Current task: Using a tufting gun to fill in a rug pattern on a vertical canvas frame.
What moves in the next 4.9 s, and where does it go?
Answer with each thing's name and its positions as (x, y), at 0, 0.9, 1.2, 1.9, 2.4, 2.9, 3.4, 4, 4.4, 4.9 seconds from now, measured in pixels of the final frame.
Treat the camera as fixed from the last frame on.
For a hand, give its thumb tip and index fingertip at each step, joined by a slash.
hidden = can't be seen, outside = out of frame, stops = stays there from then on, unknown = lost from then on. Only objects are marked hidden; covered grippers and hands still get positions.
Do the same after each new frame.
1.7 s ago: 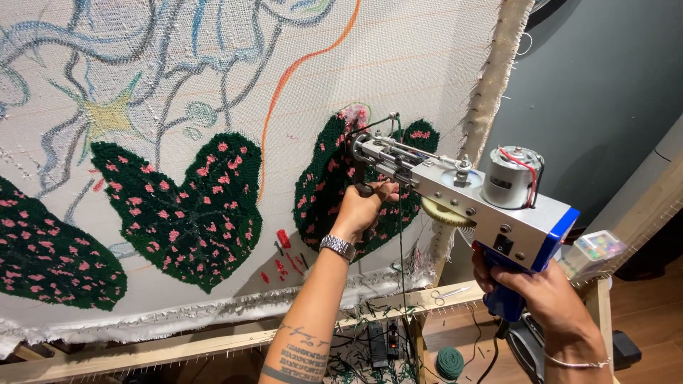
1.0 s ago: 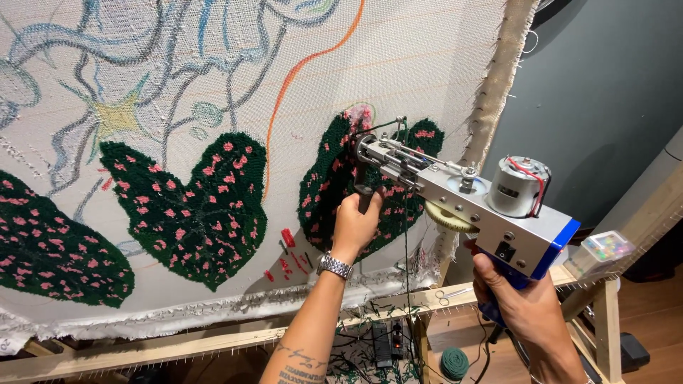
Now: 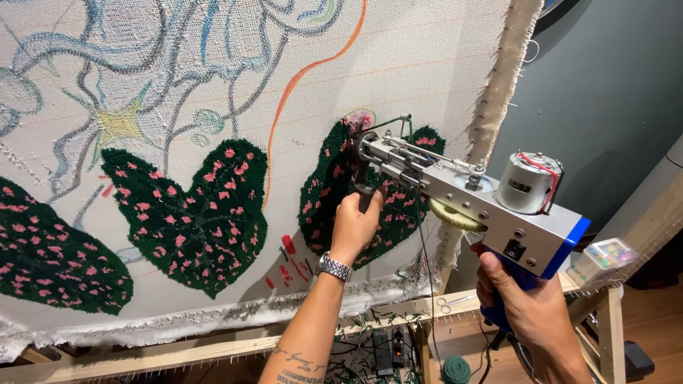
silver and blue tufting gun: (482, 210) (487, 211) (490, 211) (531, 236) (548, 233) (538, 224) (533, 222) (560, 215) (551, 219) (510, 215)
left hand: (381, 191)/(375, 211) (384, 192)/(376, 214) (386, 193)/(375, 213) (428, 226)/(442, 209) (432, 229)/(441, 228) (427, 229)/(434, 231) (421, 227)/(431, 231) (370, 167)/(362, 164) (348, 141)/(345, 134) (396, 202)/(391, 185)
right hand: (484, 254)/(480, 256) (487, 259)/(480, 259) (493, 255)/(485, 255) (556, 296)/(550, 288) (572, 296)/(555, 280) (551, 282)/(540, 276) (551, 281)/(536, 274) (579, 277)/(554, 270) (571, 283)/(541, 271) (533, 271)/(522, 271)

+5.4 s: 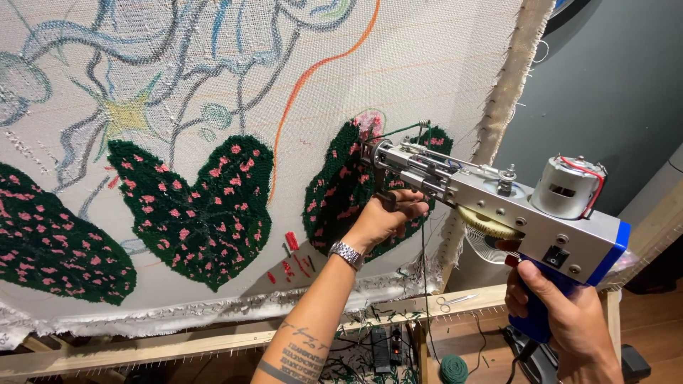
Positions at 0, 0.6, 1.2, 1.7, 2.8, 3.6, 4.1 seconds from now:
silver and blue tufting gun: (505, 209) (476, 206) (480, 205) (484, 207) (496, 194) (534, 207) (582, 213)
left hand: (419, 207)/(423, 199) (402, 193)/(407, 190) (400, 195)/(407, 192) (399, 194)/(407, 188) (409, 184)/(415, 177) (424, 195)/(438, 186) (414, 169)/(414, 170)
right hand: (523, 264)/(518, 262) (480, 262)/(478, 260) (485, 259)/(480, 262) (485, 259)/(475, 259) (497, 251)/(492, 250) (556, 277)/(546, 263) (601, 288)/(552, 257)

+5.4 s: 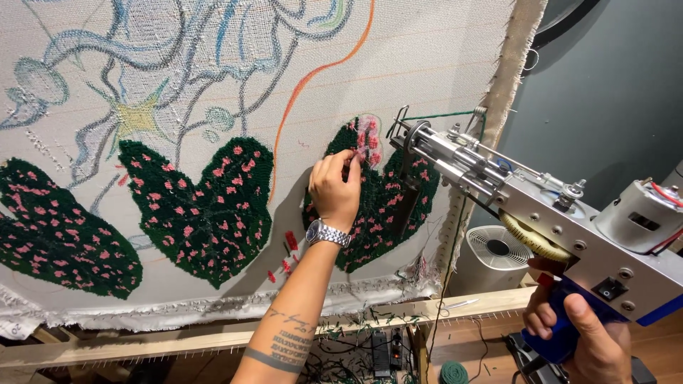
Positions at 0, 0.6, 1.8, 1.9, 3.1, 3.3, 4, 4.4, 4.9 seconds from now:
silver and blue tufting gun: (559, 223) (552, 222) (542, 218) (537, 217) (511, 196) (505, 189) (482, 185) (479, 184) (485, 180)
left hand: (356, 157)/(351, 154) (375, 164)/(362, 163) (343, 131)/(341, 131) (334, 134)/(331, 136) (412, 205)/(412, 212) (413, 200)/(411, 204) (407, 186)/(409, 184) (403, 183)/(405, 175) (398, 182)/(403, 170)
right hand: (575, 294)/(542, 268) (571, 295)/(548, 260) (558, 291)/(531, 265) (554, 291)/(530, 272) (528, 262)/(512, 249) (517, 255)/(502, 246) (486, 244)/(484, 237) (487, 238)/(489, 229) (488, 236)/(484, 227)

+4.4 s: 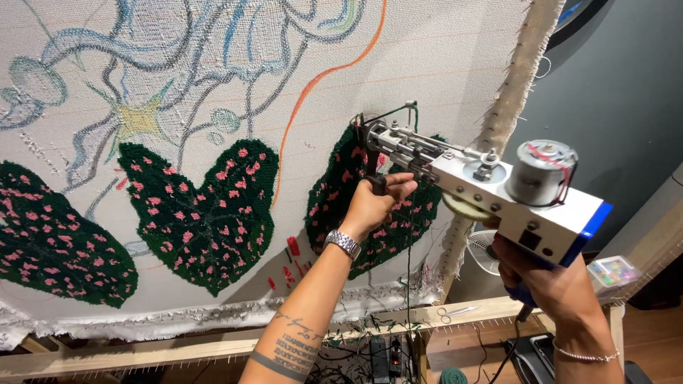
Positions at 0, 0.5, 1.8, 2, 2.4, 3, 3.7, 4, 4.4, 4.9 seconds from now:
silver and blue tufting gun: (492, 192) (499, 188) (525, 193) (545, 206) (570, 211) (549, 207) (515, 191) (510, 191) (477, 191) (483, 191)
left hand: (412, 189)/(413, 181) (406, 188)/(411, 175) (426, 198)/(432, 177) (441, 210)/(454, 194) (442, 213)/(456, 203) (430, 215)/(443, 195) (418, 211)/(422, 214) (418, 207)/(421, 210) (409, 187)/(411, 185) (412, 184)/(411, 177)
right hand: (503, 248)/(503, 238) (505, 247)/(499, 236) (544, 261)/(534, 252) (567, 277)/(560, 271) (584, 284)/(557, 260) (563, 278)/(543, 262) (534, 261)/(517, 249) (522, 256)/(507, 248) (484, 261)/(486, 259) (490, 256)/(490, 252)

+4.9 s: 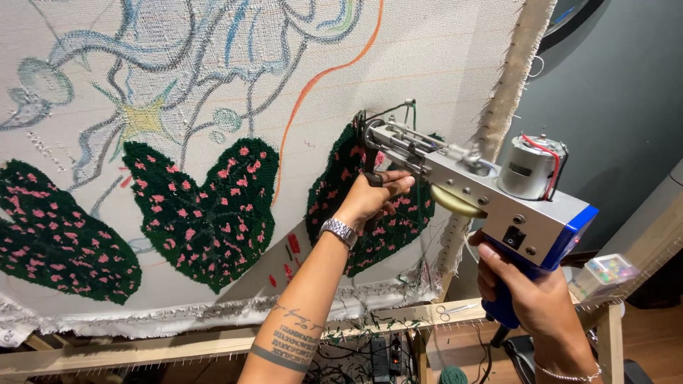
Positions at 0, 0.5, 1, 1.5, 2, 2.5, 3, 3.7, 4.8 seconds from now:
silver and blue tufting gun: (479, 189) (483, 190) (485, 191) (505, 194) (566, 207) (557, 219) (543, 224) (520, 231) (512, 231)
left hand: (410, 182)/(409, 176) (413, 180)/(410, 171) (412, 183)/(412, 172) (422, 191)/(429, 181) (437, 204)/(454, 202) (370, 159)/(387, 173) (363, 161)/(373, 168) (428, 229)/(434, 232) (429, 241)/(423, 250)
right hand: (486, 252)/(486, 248) (490, 252)/(487, 244) (490, 254)/(485, 246) (523, 267)/(519, 264) (582, 283)/(556, 250) (570, 291)/(549, 260) (564, 293)/(546, 281) (542, 294)/(523, 284) (533, 295)/(516, 287)

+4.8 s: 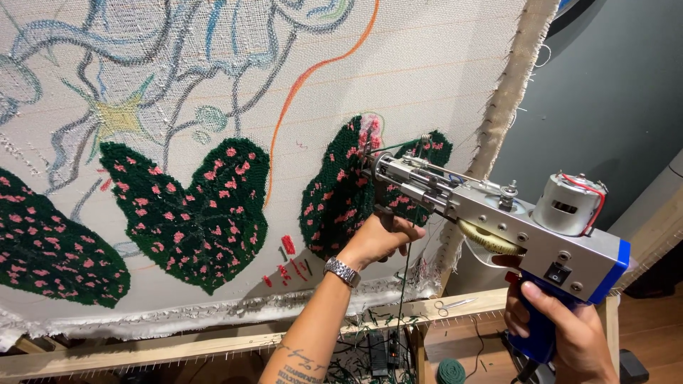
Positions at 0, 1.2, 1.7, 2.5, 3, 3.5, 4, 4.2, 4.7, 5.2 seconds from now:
silver and blue tufting gun: (507, 222) (475, 214) (480, 211) (529, 226) (552, 224) (572, 227) (538, 220) (534, 220) (507, 217) (500, 209)
left hand: (423, 233)/(416, 242) (399, 204)/(402, 193) (406, 200)/(407, 188) (426, 218)/(437, 214) (416, 219)/(431, 215) (431, 223)/(444, 215) (419, 227)/(435, 221) (418, 231)/(433, 226) (409, 228)/(415, 231) (409, 221)/(417, 220)
right hand: (528, 287)/(511, 279) (489, 274)/(481, 255) (493, 271)/(484, 251) (547, 294)/(536, 280) (562, 294)/(549, 271) (578, 296)/(548, 263) (556, 289)/(541, 271) (550, 289)/(532, 269) (527, 282)/(518, 271) (519, 273)/(510, 264)

